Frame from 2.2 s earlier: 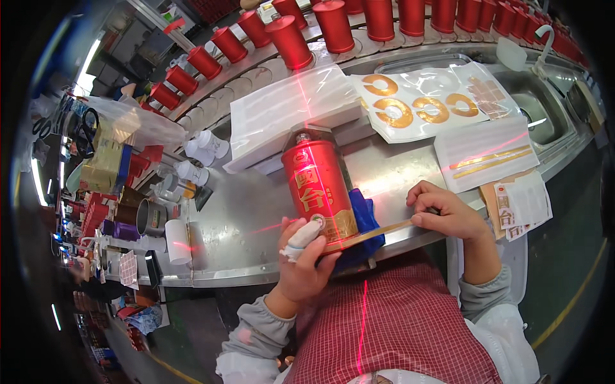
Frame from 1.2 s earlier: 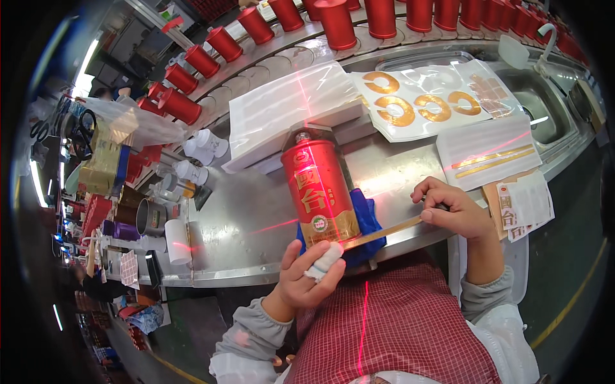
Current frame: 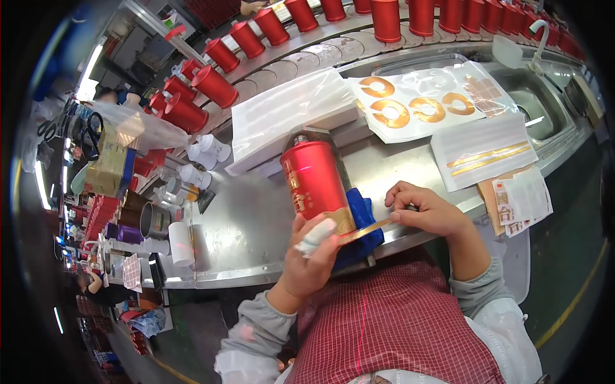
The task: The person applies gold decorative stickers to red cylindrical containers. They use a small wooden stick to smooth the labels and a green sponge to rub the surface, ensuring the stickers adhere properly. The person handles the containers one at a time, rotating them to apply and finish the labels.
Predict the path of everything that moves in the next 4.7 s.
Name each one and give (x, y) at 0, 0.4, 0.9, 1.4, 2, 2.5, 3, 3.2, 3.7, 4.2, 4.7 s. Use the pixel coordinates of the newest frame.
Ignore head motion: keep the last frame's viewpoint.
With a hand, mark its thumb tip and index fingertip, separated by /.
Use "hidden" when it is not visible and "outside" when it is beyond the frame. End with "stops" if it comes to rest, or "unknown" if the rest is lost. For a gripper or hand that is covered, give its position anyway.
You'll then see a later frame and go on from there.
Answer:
thin gold sticker strip: (363, 231) (354, 236) (357, 234) (352, 238) (342, 241) (355, 236) (345, 240) (351, 237) (333, 243) (336, 242) (338, 241)
dark green smoothing pad: (411, 208) (408, 209) (404, 212) (401, 215) (387, 217) (388, 218) (386, 217) (390, 217) hidden hidden hidden
left hand: (336, 246)/(337, 241) (324, 264)/(324, 262) (342, 249)/(336, 240) (325, 262)/(327, 262) (326, 255)/(316, 248) (346, 259)/(353, 255) (326, 263)/(324, 257) (337, 255)/(344, 252) (326, 252)/(301, 229) (325, 243)/(297, 211) (330, 242)/(299, 210)
right hand: (392, 220)/(398, 221) (390, 223)/(394, 223) (384, 225)/(390, 225) (379, 229)/(386, 228) (366, 232)/(372, 228) (368, 232)/(373, 228) (367, 231)/(371, 227) (370, 231)/(374, 226) (359, 247)/(365, 230) stops

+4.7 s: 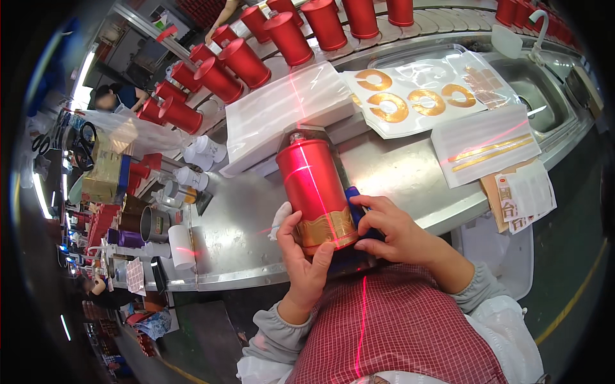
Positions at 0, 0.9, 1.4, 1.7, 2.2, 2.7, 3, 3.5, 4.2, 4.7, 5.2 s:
left hand: (329, 244)/(296, 212) (329, 241)/(294, 207) (330, 236)/(295, 204) (295, 257)/(283, 240) (336, 261)/(342, 253) (313, 256)/(292, 230) (315, 246)/(295, 217) (320, 244)/(297, 214) (328, 237)/(291, 204) (318, 244)/(292, 212) (324, 266)/(322, 264)

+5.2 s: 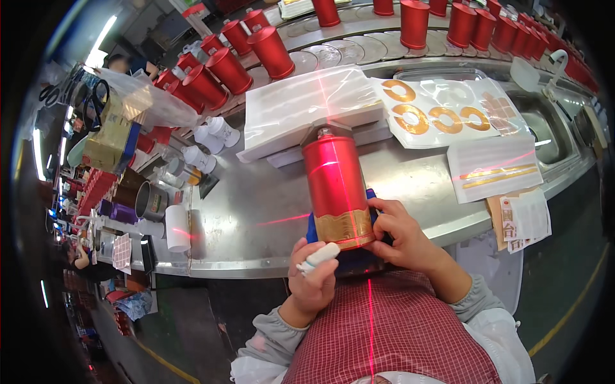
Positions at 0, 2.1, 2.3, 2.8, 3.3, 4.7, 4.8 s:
red cylindrical bottle: (337, 188) (333, 187) (328, 189) (332, 188) (328, 192) (308, 218) (308, 218)
thin gold sticker strip: (351, 242) (338, 244) (334, 246) (336, 245) (336, 245) hidden hidden
left hand: (334, 264)/(334, 262) (350, 248)/(312, 209) (345, 248)/(307, 211) (348, 250)/(301, 208) (339, 252)/(293, 207) (333, 267)/(283, 234) (334, 265)/(284, 234)
right hand: (370, 246)/(380, 236) (364, 230)/(365, 216) (364, 231)/(366, 217) (365, 233)/(362, 216) (500, 133)/(493, 124) (468, 81)/(470, 79) (466, 80)/(468, 77)

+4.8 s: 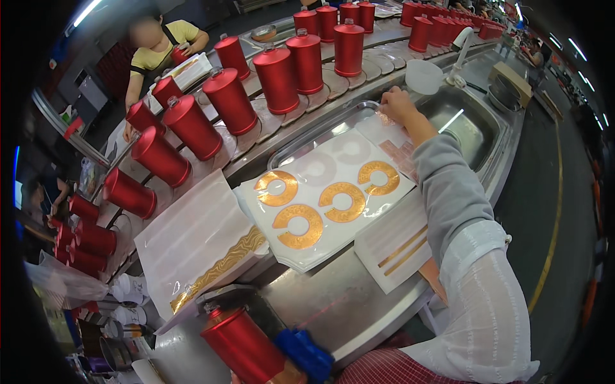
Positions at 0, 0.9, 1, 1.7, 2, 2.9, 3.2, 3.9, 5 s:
red cylindrical bottle: (248, 349) (229, 338) (227, 339) (213, 347) (217, 352) (214, 346) (210, 344) (204, 346) (197, 343)
thin gold sticker strip: hidden (255, 377) (254, 377) (240, 380) (239, 380) (237, 381) (234, 381) (226, 381) (219, 377)
dark green smoothing pad: hidden hidden hidden hidden hidden (221, 329) (218, 329) (210, 331) (203, 330)
square gold character sticker: (384, 116) (276, 174) (235, 219) (214, 311) (210, 346) (209, 337) (206, 337) (200, 338) (193, 337)
left hand: (291, 382)/(232, 372) (265, 373)/(213, 348) (263, 375)/(212, 348) (245, 380)/(202, 353) (208, 347)/(181, 320) (200, 341)/(186, 313) (198, 343)/(184, 315) (197, 344)/(179, 317) (186, 343)/(175, 316)
right hand: (379, 109)/(381, 104) (282, 168)/(280, 164) (246, 220)/(241, 214) (211, 349)/(207, 343) (206, 341)/(198, 332) (208, 339)/(216, 321) (208, 341)/(214, 321) (201, 344)/(206, 324) (194, 340)/(197, 323)

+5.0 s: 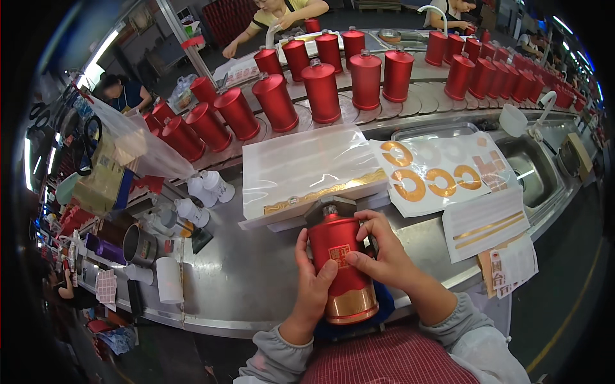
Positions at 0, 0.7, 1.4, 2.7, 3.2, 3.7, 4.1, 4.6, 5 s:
red cylindrical bottle: (342, 266) (335, 268) (334, 267) (331, 267) stops
thin gold sticker strip: (352, 316) (345, 316) (345, 317) (340, 315) stops
dark green smoothing pad: (370, 246) (355, 257) (353, 256) (359, 250) (357, 243) (356, 244) (357, 231) hidden hidden
square gold character sticker: (340, 256) (331, 257) stops
left hand: (332, 261)/(307, 231) (330, 262)/(302, 231) (331, 262)/(301, 232) (321, 257)/(300, 230) (320, 257)/(299, 229) unknown
right hand: (348, 259)/(361, 238) (351, 240)/(358, 232) (347, 239)/(353, 233) (335, 259)/(348, 214) (337, 254)/(347, 214) (334, 253)/(345, 214) (350, 238)/(356, 214) (358, 261)/(333, 242) (356, 259)/(339, 238)

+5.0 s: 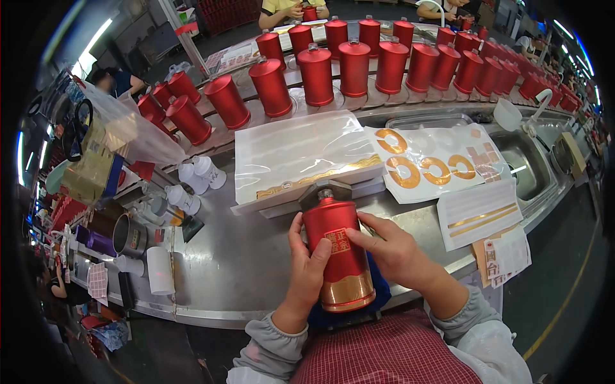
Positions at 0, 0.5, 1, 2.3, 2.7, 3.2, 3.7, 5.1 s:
left hand: (327, 242)/(304, 214) (330, 242)/(304, 214) (326, 236)/(306, 211) (340, 242)/(300, 211) (340, 244)/(301, 211) (339, 242)/(303, 211) (337, 244)/(305, 212) (348, 240)/(306, 211)
right hand: (368, 246)/(351, 223) (339, 230)/(352, 192) (341, 230)/(348, 194) (365, 238)/(337, 220) (360, 243)/(350, 211) (343, 241)/(355, 194) (345, 243)/(358, 195) (372, 231)/(369, 218)

